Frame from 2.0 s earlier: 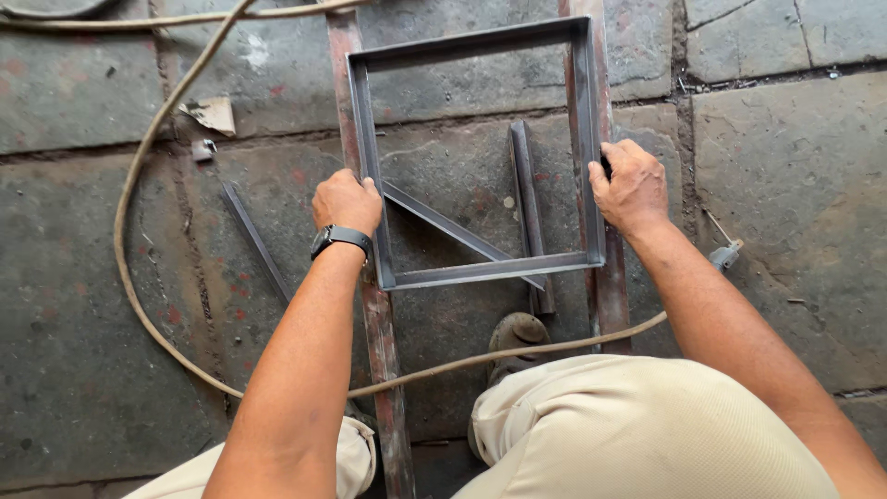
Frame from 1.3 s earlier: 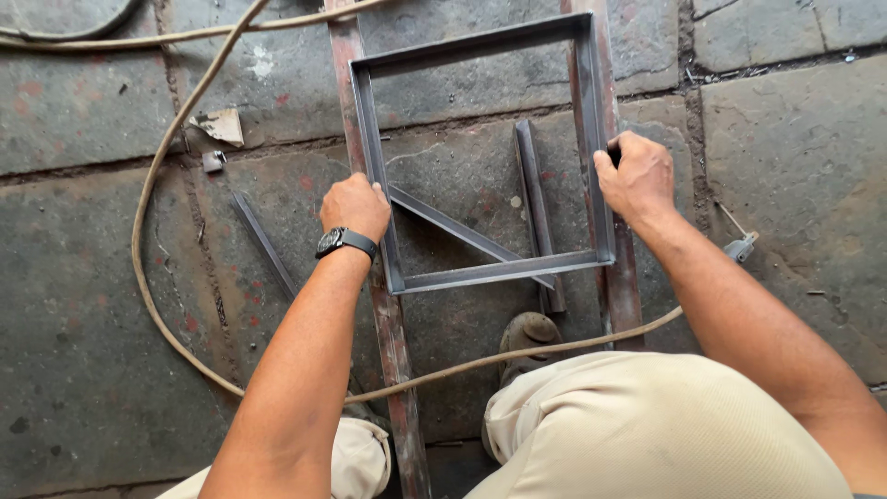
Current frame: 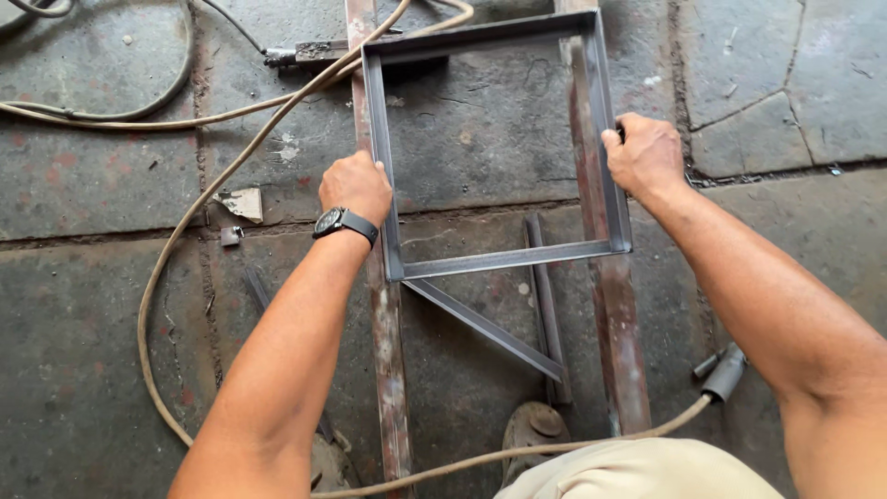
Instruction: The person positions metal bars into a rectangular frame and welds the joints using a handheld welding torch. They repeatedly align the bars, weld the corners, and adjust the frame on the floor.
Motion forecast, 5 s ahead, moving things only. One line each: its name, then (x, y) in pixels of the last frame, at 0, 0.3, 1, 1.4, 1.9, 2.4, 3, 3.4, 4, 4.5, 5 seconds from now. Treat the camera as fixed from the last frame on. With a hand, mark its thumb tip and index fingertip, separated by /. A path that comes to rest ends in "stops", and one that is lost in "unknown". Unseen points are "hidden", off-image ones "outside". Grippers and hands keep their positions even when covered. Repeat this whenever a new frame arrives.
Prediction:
welded square steel frame: (498, 147) (488, 170) (480, 124) (470, 62) (478, 93) stops
steel angle bar: (547, 308) (547, 308) (547, 308) (547, 308) (547, 308) (544, 290) (504, 266) (497, 220) (494, 223) (497, 211) (494, 211)
left hand: (384, 159)/(371, 170) (381, 201)/(368, 212) (378, 144)/(366, 155) (372, 68)/(356, 74) (450, 254)/(454, 253) (500, 336)/(492, 321) (411, 245)/(403, 230) (406, 229)/(398, 216) (393, 222)/(385, 215) (389, 208)/(379, 203) (448, 312)/(448, 310)
right hand: (600, 132)/(614, 123) (604, 166)/(611, 163) (587, 115)/(600, 109) (572, 45)/(590, 45) (538, 247)/(557, 248) (533, 312)/(558, 292) (491, 269)/(498, 238) (492, 225)/(474, 198) (595, 204)/(601, 189) (600, 201)/(608, 186) (519, 366)/(530, 360)

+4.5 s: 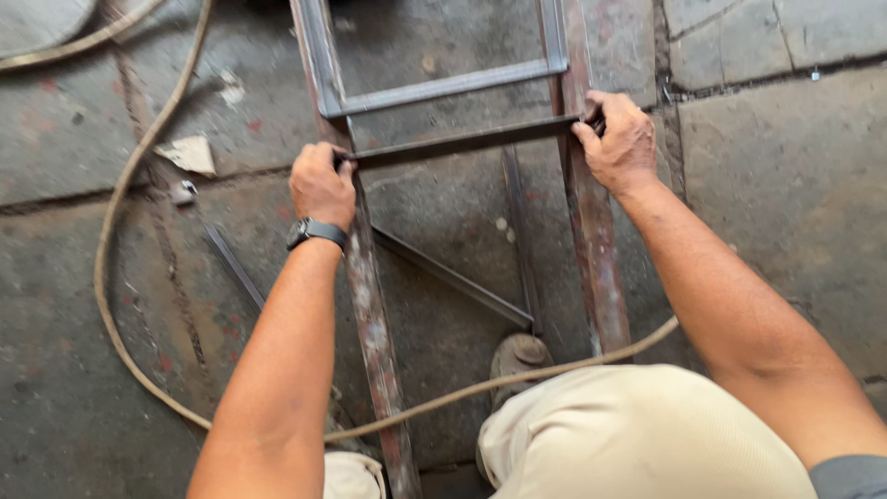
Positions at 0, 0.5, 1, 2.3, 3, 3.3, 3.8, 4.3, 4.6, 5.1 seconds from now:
steel angle bar: (452, 277) (452, 277) (508, 321) (491, 324) (496, 326) (494, 321) (496, 321) (498, 329) (487, 334) (491, 328)
steel angle bar: (521, 238) (521, 238) (521, 238) (521, 238) (521, 238) (521, 238) (521, 238) (521, 238) (521, 229) (467, 243)
left hand: (354, 152)/(342, 147) (428, 259)/(428, 257) (499, 351)/(501, 302) (380, 348)/(376, 341) (386, 349)/(382, 343) (384, 348)/(380, 341) (384, 354)/(381, 346) (398, 364)/(384, 348) (428, 350)/(415, 339) (453, 350)/(457, 326)
right hand: (576, 128)/(585, 111) (503, 306)/(514, 299) (595, 315)/(599, 311) (603, 310)/(605, 302) (607, 312)/(608, 303) (606, 308)/(607, 298) (605, 308)/(607, 299) (585, 290)/(600, 280) (510, 250)/(530, 247) (486, 250)/(489, 237)

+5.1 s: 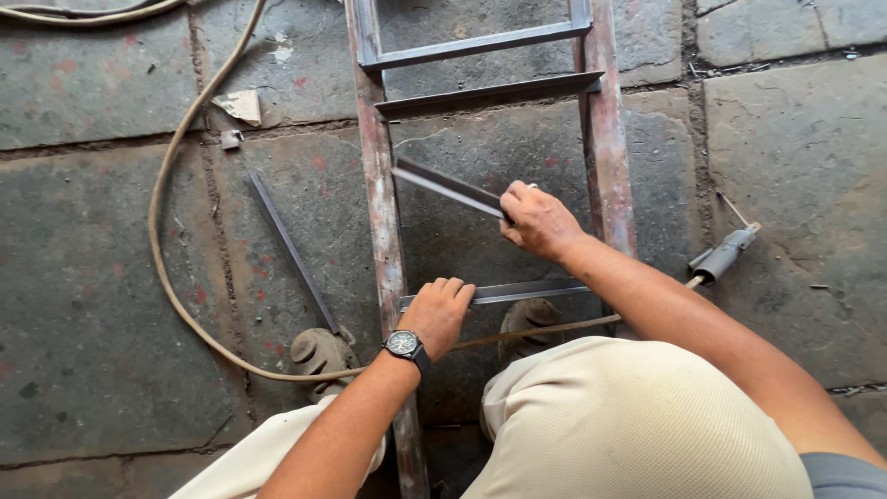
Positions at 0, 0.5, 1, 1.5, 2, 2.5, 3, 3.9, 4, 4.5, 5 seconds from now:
steel angle bar: (485, 202) (620, 164) (608, 188) (606, 188) (612, 183) (615, 179) (620, 184) (609, 184) stops
steel angle bar: (294, 252) (294, 252) (294, 252) (294, 252) (294, 252) (294, 252) (294, 252) (297, 236) (295, 219) (400, 211) (399, 211)
left hand: (465, 314)/(470, 291) (472, 313)/(476, 287) (472, 310)/(481, 282) (471, 309)/(480, 284) (472, 310)/(483, 288) (468, 321)/(484, 294) (478, 324)/(488, 290) (315, 246)/(307, 251) (317, 233)/(309, 239) (429, 245)/(417, 238) (424, 245)/(410, 239)
right hand: (504, 221)/(508, 207) (597, 193)/(631, 174) (594, 207)/(627, 195) (594, 206)/(624, 198) (606, 189)/(632, 189) (611, 186)/(637, 188) (622, 193)/(654, 200) (589, 189)/(611, 193) (566, 194)/(587, 195) (469, 238)/(482, 235) (487, 251)/(499, 249)

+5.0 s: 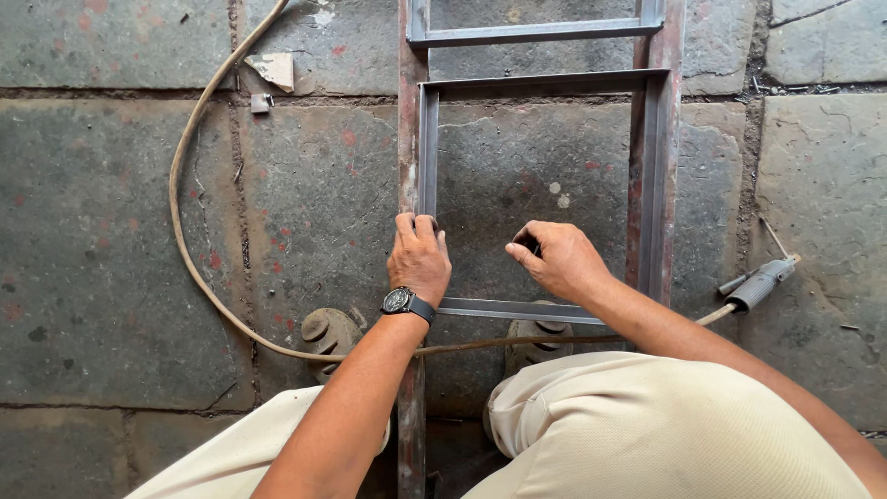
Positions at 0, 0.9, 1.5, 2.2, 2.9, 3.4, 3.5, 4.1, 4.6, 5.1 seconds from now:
steel angle bar: (521, 310) (521, 310) (530, 314) (524, 309) (523, 307) (523, 299) (524, 298) (521, 289) stops
steel angle bar: (427, 198) (426, 186) (426, 190) (424, 187) (421, 181) (423, 179) (423, 178) (427, 175) (427, 176) (422, 181)
left hand: (443, 234)/(431, 225) (448, 223)/(421, 206) (436, 234)/(408, 226) (420, 312)/(415, 292) (411, 311)/(410, 301) (408, 309)/(411, 301) (407, 308)/(410, 301) (421, 305)/(419, 300) (422, 306)/(417, 301) (414, 306)/(409, 301)
right hand: (509, 248)/(520, 247) (559, 235)/(580, 224) (525, 328)/(500, 299) (544, 324)/(546, 277) (637, 332)/(656, 296) (633, 313)/(642, 301) (631, 312)/(641, 300) (594, 310)/(591, 299) (582, 306)/(583, 305) (582, 300)/(581, 296)

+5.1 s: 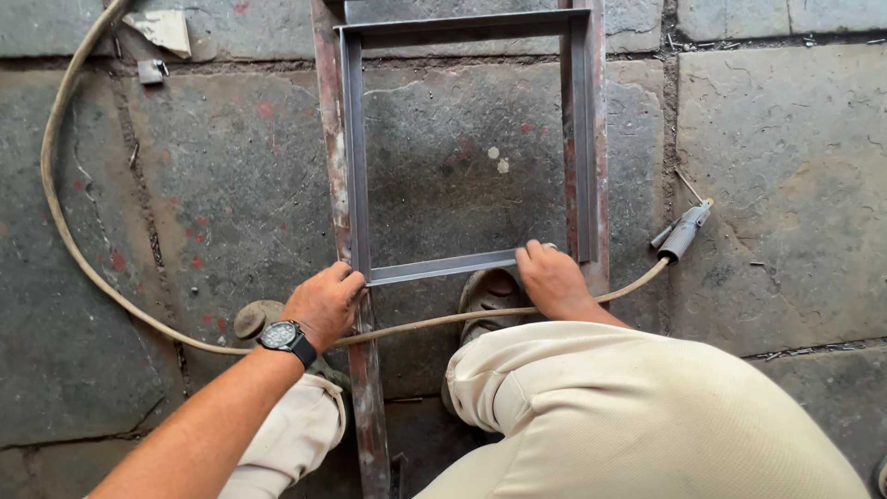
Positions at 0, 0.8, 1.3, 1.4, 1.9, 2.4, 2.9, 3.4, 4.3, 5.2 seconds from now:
steel angle bar: (466, 263) (476, 278) (483, 277) (484, 276) (483, 278) (483, 277) (482, 275) (484, 273) (481, 269) (482, 266)
left hand: (362, 293)/(356, 287) (369, 292)/(363, 286) (372, 291)/(367, 284) (372, 291)/(368, 283) (375, 292)/(369, 285) (372, 293)/(367, 287) (372, 292)/(367, 285) (382, 289)/(371, 285) (375, 291)/(368, 284) (355, 296)/(363, 286)
right hand: (531, 268)/(530, 264) (556, 294)/(555, 281) (576, 288)/(625, 243) (571, 288)/(626, 242) (573, 289)/(616, 252) (574, 290)/(614, 248) (578, 275)/(594, 241) (600, 247)/(590, 228) (590, 273)/(592, 242) (587, 273)/(589, 257)

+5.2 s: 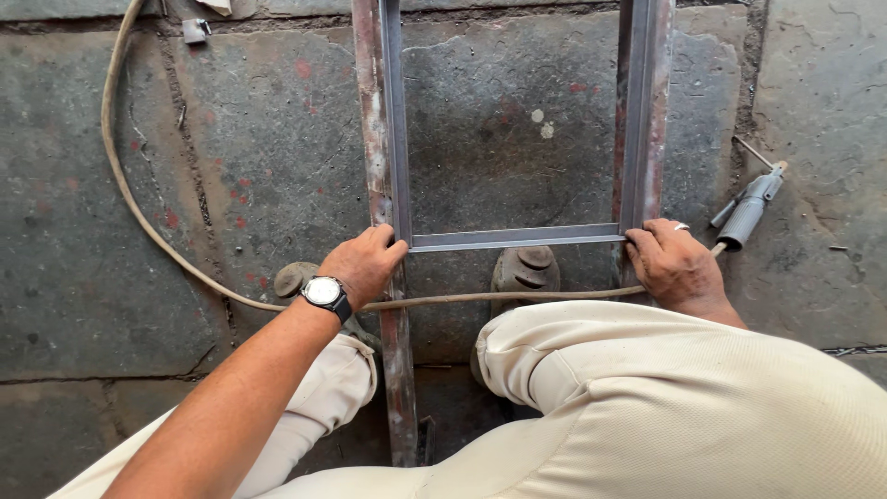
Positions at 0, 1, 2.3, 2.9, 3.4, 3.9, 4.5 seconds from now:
steel angle bar: (639, 108) (630, 105) (632, 100) (630, 105) (628, 99) (630, 110) (638, 133)
steel angle bar: (396, 116) (390, 108) (394, 105) (392, 104) (392, 102) (394, 118) (396, 142)
left hand: (388, 261)/(395, 252) (408, 241)/(383, 246) (412, 232)/(389, 238) (407, 234)/(383, 236) (410, 234)/(388, 235) (400, 134)/(363, 138) (404, 7)/outside
right hand: (630, 250)/(634, 232) (612, 226)/(637, 229) (612, 224)/(639, 232) (612, 225)/(636, 233) (613, 223)/(632, 237) (638, 138)/(690, 131) (640, 0)/outside

